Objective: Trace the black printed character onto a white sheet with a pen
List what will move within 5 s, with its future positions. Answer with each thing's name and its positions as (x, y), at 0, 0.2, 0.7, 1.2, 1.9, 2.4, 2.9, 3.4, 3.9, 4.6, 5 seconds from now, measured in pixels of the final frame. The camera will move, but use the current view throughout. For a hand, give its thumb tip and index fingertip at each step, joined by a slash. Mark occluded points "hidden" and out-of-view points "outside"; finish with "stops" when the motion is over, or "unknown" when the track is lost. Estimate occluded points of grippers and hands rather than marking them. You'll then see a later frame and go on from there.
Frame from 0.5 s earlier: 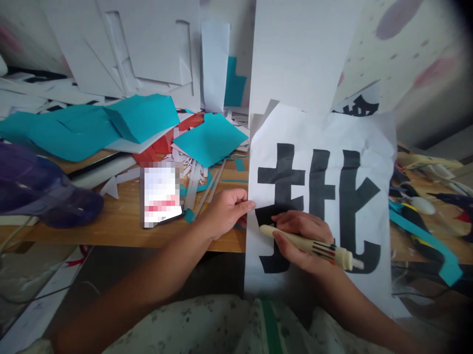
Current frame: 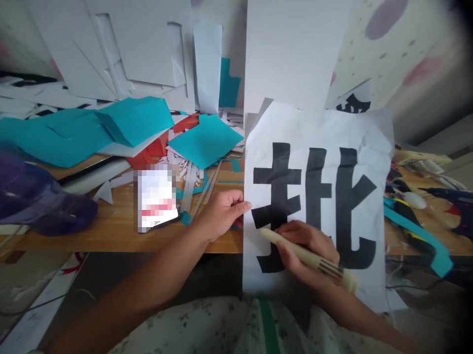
cream multicolor ballpoint pen: (307, 258) (306, 265) (305, 265) (313, 266) (320, 260) (321, 260) (322, 260) (323, 264) (323, 268) (327, 260) (331, 255)
left hand: (255, 204)/(246, 212) (255, 203)/(247, 210) (259, 224)/(254, 216) (259, 224)/(251, 216) (258, 223)/(250, 216) (259, 224)/(253, 216) (260, 224)/(252, 217) (260, 223)/(253, 216) (259, 224)/(252, 216) (261, 223)/(252, 216) (275, 211)/(271, 200)
right hand: (279, 240)/(282, 243) (276, 244)/(280, 246) (277, 244)/(278, 246) (282, 241)/(284, 244) (291, 235)/(288, 240) (292, 234)/(291, 240) (292, 235)/(291, 243) (291, 240)/(291, 247) (290, 245)/(289, 255) (295, 241)/(298, 252) (304, 239)/(303, 244)

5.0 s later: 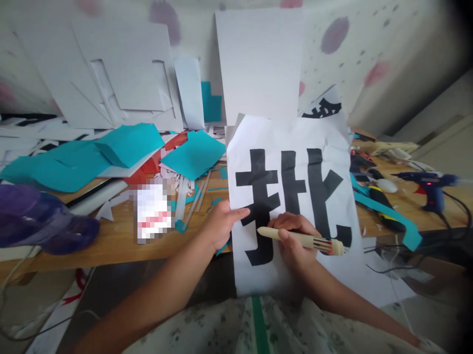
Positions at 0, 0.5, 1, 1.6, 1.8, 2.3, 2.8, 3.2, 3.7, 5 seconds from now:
cream multicolor ballpoint pen: (302, 240) (294, 232) (291, 232) (291, 232) (293, 235) (293, 236) (293, 236) (295, 235) (297, 253) (292, 257)
printed character sheet with white backing sheet: (293, 199) (284, 185) stops
left hand: (255, 210)/(253, 201) (249, 197)/(247, 186) stops
right hand: (279, 229)/(281, 235) (269, 221)/(274, 226) (266, 220)/(269, 226) (266, 222)/(269, 226) (267, 226)/(270, 232) (267, 227)/(272, 236) (268, 228)/(273, 237) (270, 227)/(277, 236) (272, 242)/(276, 243) (269, 245)/(269, 248)

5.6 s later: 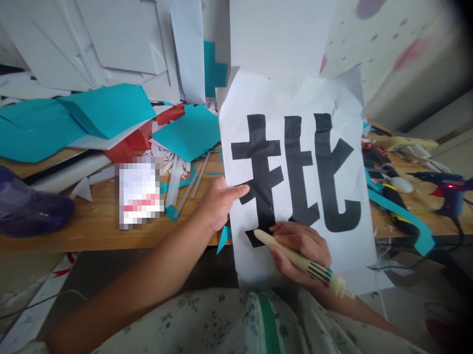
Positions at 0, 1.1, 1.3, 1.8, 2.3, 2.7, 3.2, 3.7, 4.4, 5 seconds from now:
cream multicolor ballpoint pen: (301, 262) (292, 262) (295, 263) (301, 264) (307, 264) (289, 258) (288, 259) (293, 260) stops
right hand: (271, 245)/(273, 247) (264, 247)/(266, 248) (267, 245)/(271, 247) (273, 245)/(274, 245) (272, 249)/(278, 250) (261, 246)/(266, 246) (262, 246)/(265, 247) (262, 247)/(268, 253) (264, 248)/(271, 257) (264, 250)/(272, 259)

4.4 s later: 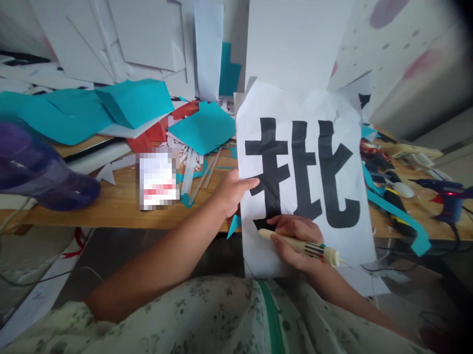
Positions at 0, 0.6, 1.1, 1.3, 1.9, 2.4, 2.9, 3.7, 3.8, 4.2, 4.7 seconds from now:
cream multicolor ballpoint pen: (301, 246) (301, 245) (302, 246) (301, 245) (301, 246) (302, 248) (301, 248) (306, 271) stops
right hand: (271, 234)/(278, 241) (272, 235)/(278, 243) (273, 234)/(280, 243) (273, 237)/(280, 246) (273, 234)/(281, 244) (273, 237)/(280, 248) (273, 239)/(281, 252) (280, 254)/(283, 254) stops

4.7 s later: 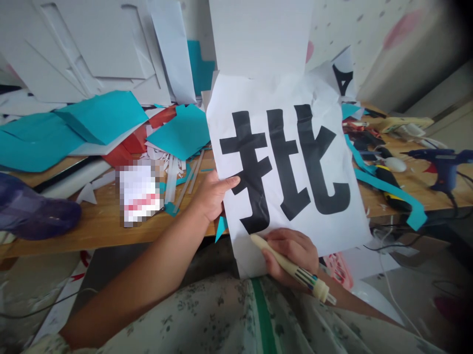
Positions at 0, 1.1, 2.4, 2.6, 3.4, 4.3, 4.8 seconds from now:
cream multicolor ballpoint pen: (291, 267) (293, 267) (303, 267) (301, 265) (317, 256) (313, 249) (314, 246)
right hand: (266, 250)/(268, 251) (269, 248)/(269, 251) (276, 243)/(273, 250) (277, 243)/(277, 248) (289, 239)/(290, 244) (286, 234)/(287, 241) (288, 232)/(287, 239)

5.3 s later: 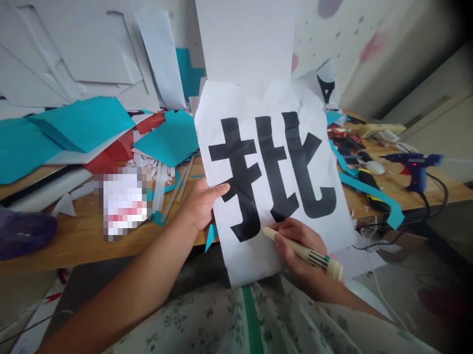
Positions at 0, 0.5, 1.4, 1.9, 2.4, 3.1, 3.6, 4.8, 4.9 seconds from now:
cream multicolor ballpoint pen: (303, 252) (307, 241) (303, 240) (305, 240) (302, 237) (299, 233) (300, 214) (297, 216) (295, 215)
right hand: (278, 234)/(278, 241) (279, 231)/(284, 237) (276, 229)/(279, 234) (277, 228)/(279, 235) (277, 226)/(278, 232) (274, 223)/(278, 228) (274, 208)/(279, 216) (270, 209)/(274, 215) (270, 208)/(272, 212)

